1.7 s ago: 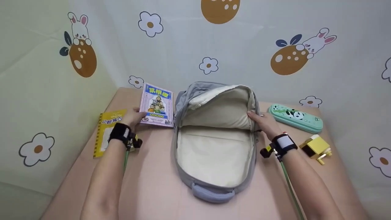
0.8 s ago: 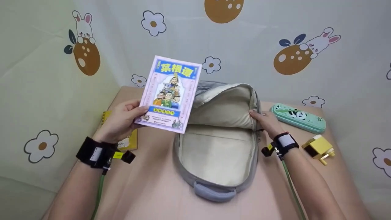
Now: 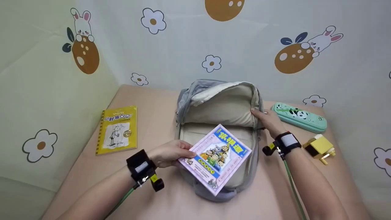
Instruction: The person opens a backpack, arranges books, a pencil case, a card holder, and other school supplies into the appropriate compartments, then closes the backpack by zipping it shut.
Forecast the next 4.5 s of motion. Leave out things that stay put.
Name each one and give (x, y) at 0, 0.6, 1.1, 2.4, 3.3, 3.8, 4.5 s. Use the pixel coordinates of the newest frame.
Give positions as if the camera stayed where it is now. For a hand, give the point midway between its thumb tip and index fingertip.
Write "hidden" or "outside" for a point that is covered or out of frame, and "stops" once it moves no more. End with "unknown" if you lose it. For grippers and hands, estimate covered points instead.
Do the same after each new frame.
pink illustrated book: (216, 158) (212, 143) (218, 136) (214, 136) stops
yellow book: (118, 129) (118, 129) (118, 129) (118, 129) (118, 129) (117, 128) (128, 125)
left hand: (195, 156) (195, 145) (202, 138) (187, 139) (130, 126) (121, 136) (124, 130)

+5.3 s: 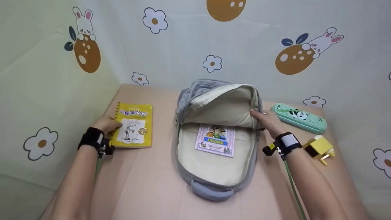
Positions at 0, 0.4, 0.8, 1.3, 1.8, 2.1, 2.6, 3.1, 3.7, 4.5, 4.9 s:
yellow book: (133, 125) (136, 123) (140, 124) (145, 115) (165, 125) (199, 148) (216, 158) (213, 150) (216, 142) (218, 135) (215, 139)
left hand: (118, 127) (118, 123) (125, 124) (129, 117) (148, 118) (180, 136) (201, 149) (200, 144) (202, 135) (202, 129) (193, 129)

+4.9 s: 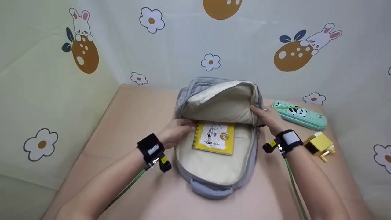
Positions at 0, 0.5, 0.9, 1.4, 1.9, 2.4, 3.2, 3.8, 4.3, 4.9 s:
left hand: (192, 128) (174, 118) (181, 118) (180, 120) (178, 129) (178, 137) (180, 141) (180, 138) (207, 135) (245, 145)
right hand: (250, 113) (250, 114) (252, 118) (257, 123) (254, 135) (250, 141) (249, 141) (254, 138) (258, 135) (257, 132)

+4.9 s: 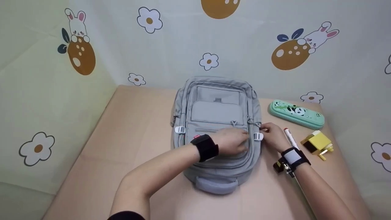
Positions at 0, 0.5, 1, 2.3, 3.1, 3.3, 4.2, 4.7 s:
left hand: (245, 145) (259, 157) (255, 152) (250, 148) (248, 163) (248, 163) (248, 163) (239, 171)
right hand: (256, 131) (255, 133) (257, 130) (264, 142) (264, 142) (264, 144) (263, 156) (264, 156)

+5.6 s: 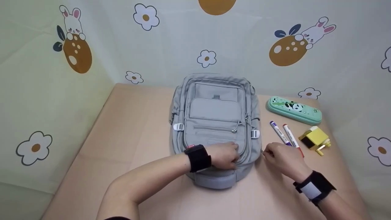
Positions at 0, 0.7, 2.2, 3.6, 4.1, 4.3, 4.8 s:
left hand: (230, 168) (229, 168) (216, 170) (202, 169) (195, 168) stops
right hand: (263, 157) (259, 163) (257, 171) (253, 173) (253, 173) (251, 174) (242, 178)

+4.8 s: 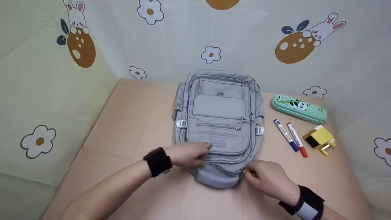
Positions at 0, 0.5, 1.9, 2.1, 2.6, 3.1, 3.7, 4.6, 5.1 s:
left hand: (199, 164) (199, 164) (199, 165) (199, 165) (214, 165) (218, 171) (212, 169) (198, 167) (198, 168)
right hand: (244, 176) (233, 179) (239, 172) (237, 171) (236, 169) (236, 169) (237, 169) (236, 170) (233, 171)

